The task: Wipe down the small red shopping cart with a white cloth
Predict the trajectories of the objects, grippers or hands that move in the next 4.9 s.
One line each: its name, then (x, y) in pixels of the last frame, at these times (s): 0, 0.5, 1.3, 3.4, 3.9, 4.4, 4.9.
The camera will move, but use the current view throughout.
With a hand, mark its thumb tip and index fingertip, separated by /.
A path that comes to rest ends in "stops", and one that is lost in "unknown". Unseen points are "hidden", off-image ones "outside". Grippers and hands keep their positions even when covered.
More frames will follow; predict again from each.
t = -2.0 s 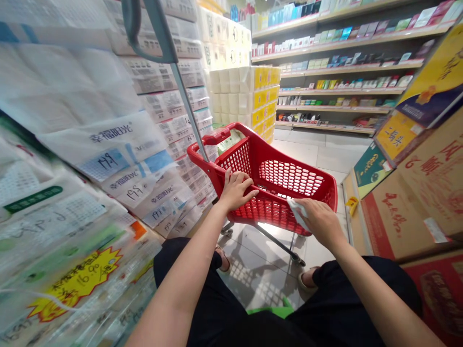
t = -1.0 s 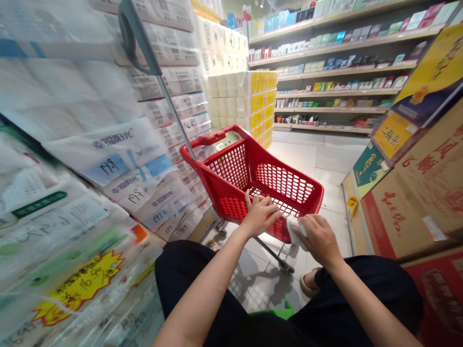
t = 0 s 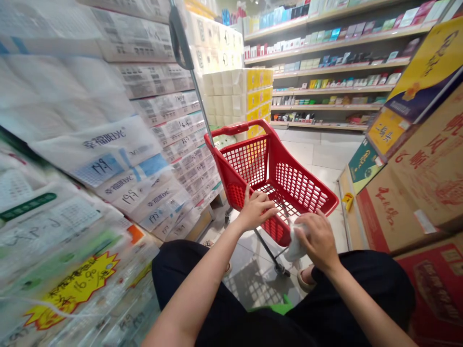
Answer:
small red shopping cart: (266, 183) (268, 181) (265, 181) (254, 182) stops
white cloth: (296, 242) (314, 215) (305, 220) (268, 220) (268, 220) (268, 220) (283, 220)
left hand: (278, 210)/(276, 212) (271, 201)/(269, 202) (284, 225)/(275, 226) unknown
right hand: (300, 227)/(298, 222) (321, 208)/(318, 203) (307, 208)/(305, 207) unknown

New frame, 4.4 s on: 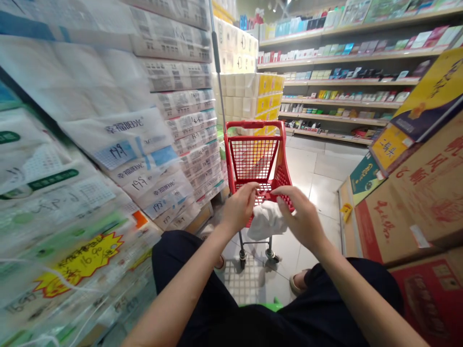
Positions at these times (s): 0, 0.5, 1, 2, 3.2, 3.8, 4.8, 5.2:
white cloth: (266, 221) (282, 223) (260, 225) (272, 213) (279, 196) (286, 211) (259, 219) (280, 222)
left hand: (253, 194)/(258, 189) (260, 209)/(256, 209) (258, 211)/(256, 215) (246, 213)/(243, 217) (250, 219)/(248, 220) (251, 216)/(250, 220) (265, 221)/(261, 205) (279, 227)/(276, 212)
right hand: (270, 208)/(266, 197) (286, 214)/(280, 210) (264, 217)/(261, 211) (274, 214)/(266, 205) (279, 206)/(274, 199) (271, 219)/(268, 213) (266, 222)/(259, 214) (284, 210)/(276, 209)

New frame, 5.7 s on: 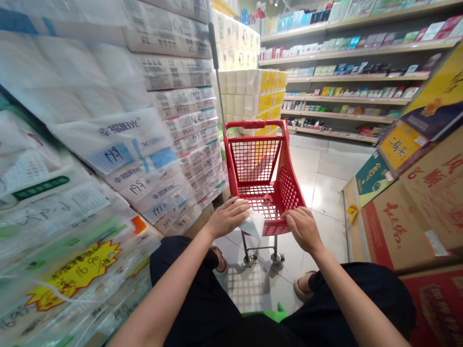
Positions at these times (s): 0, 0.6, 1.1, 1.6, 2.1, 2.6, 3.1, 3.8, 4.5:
white cloth: (252, 222) (259, 224) (248, 197) (252, 207) (251, 204) (257, 215) (279, 231) (247, 226) (271, 229)
left hand: (246, 221)/(252, 217) (254, 221)/(260, 207) (255, 219)/(259, 204) (247, 211)/(250, 194) (251, 231)/(252, 213) (253, 231)/(257, 220) (277, 229)/(275, 225) (231, 226)/(239, 219) (268, 227)/(267, 225)
right hand: (289, 217)/(283, 219) (297, 219)/(296, 225) (294, 223)/(286, 213) (289, 227)/(286, 211) (287, 226)/(285, 210) (284, 228)/(283, 210) (286, 228)/(284, 208) (268, 241)/(272, 213) (272, 238)/(277, 210)

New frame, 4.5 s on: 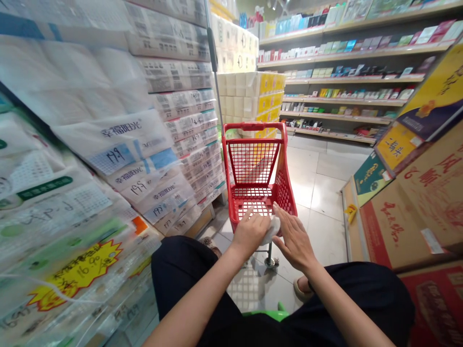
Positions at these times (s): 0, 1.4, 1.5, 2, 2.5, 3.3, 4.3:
small red shopping cart: (257, 183) (255, 184) (255, 184) (259, 187) (259, 189) (269, 194) (271, 190)
white cloth: (271, 228) (271, 230) (287, 223) (276, 233) (268, 240) (294, 200) (309, 176)
left hand: (268, 226)/(267, 225) (255, 219)/(252, 222) (259, 223)/(252, 226) (252, 230)/(243, 227) (255, 235)/(259, 227) (257, 240)/(245, 235) (255, 236)/(242, 234)
right hand: (271, 238)/(276, 210) (274, 226)/(271, 222) (286, 224)/(281, 220) (272, 232)/(276, 232) (268, 237)/(267, 234) (294, 198)/(289, 194) (311, 177)/(305, 171)

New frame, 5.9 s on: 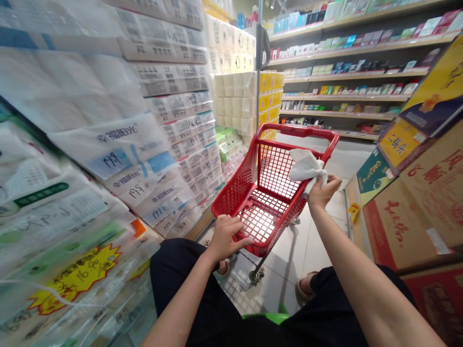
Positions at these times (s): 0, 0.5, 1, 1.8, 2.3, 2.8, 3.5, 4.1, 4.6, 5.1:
small red shopping cart: (268, 192) (268, 191) (266, 187) (262, 183) stops
white cloth: (307, 167) (315, 184) (279, 231) (294, 193) (290, 210) (294, 205) (299, 198) (287, 209) (277, 218) (302, 187)
left hand: (254, 241)/(241, 238) (254, 238)/(241, 236) (262, 232)/(264, 228) (268, 215)/(263, 217) (265, 219)/(261, 221) (267, 221)/(262, 222) (268, 218)/(262, 219) (268, 220)/(263, 221) (268, 223)/(263, 220) (268, 224)/(263, 222)
right hand: (322, 178)/(326, 178) (305, 191)/(308, 190) (269, 240)/(269, 235) (281, 202)/(288, 190) (273, 212)/(280, 199) unknown

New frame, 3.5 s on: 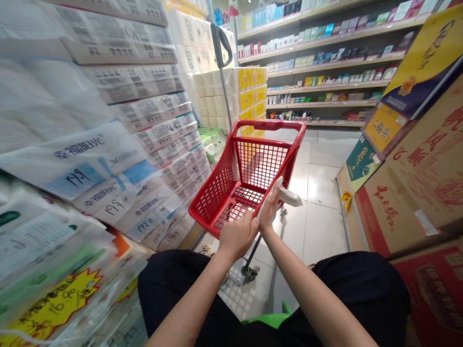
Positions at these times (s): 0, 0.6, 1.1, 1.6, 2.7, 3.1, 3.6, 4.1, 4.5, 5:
small red shopping cart: (247, 184) (247, 187) (246, 185) (246, 186) (246, 189) (258, 187) stops
white cloth: (287, 196) (276, 208) (266, 218) (288, 184) (270, 213) (285, 211) (283, 220) (283, 213) (283, 221) (281, 221)
left hand: (256, 220)/(251, 222) (255, 223)/(251, 224) (255, 226)/(251, 222) (256, 227)/(251, 224) (247, 229)/(247, 220) (239, 226)/(233, 224) (242, 234)/(236, 230) (244, 233)/(236, 233) (244, 234)/(239, 234) (235, 230)/(233, 234)

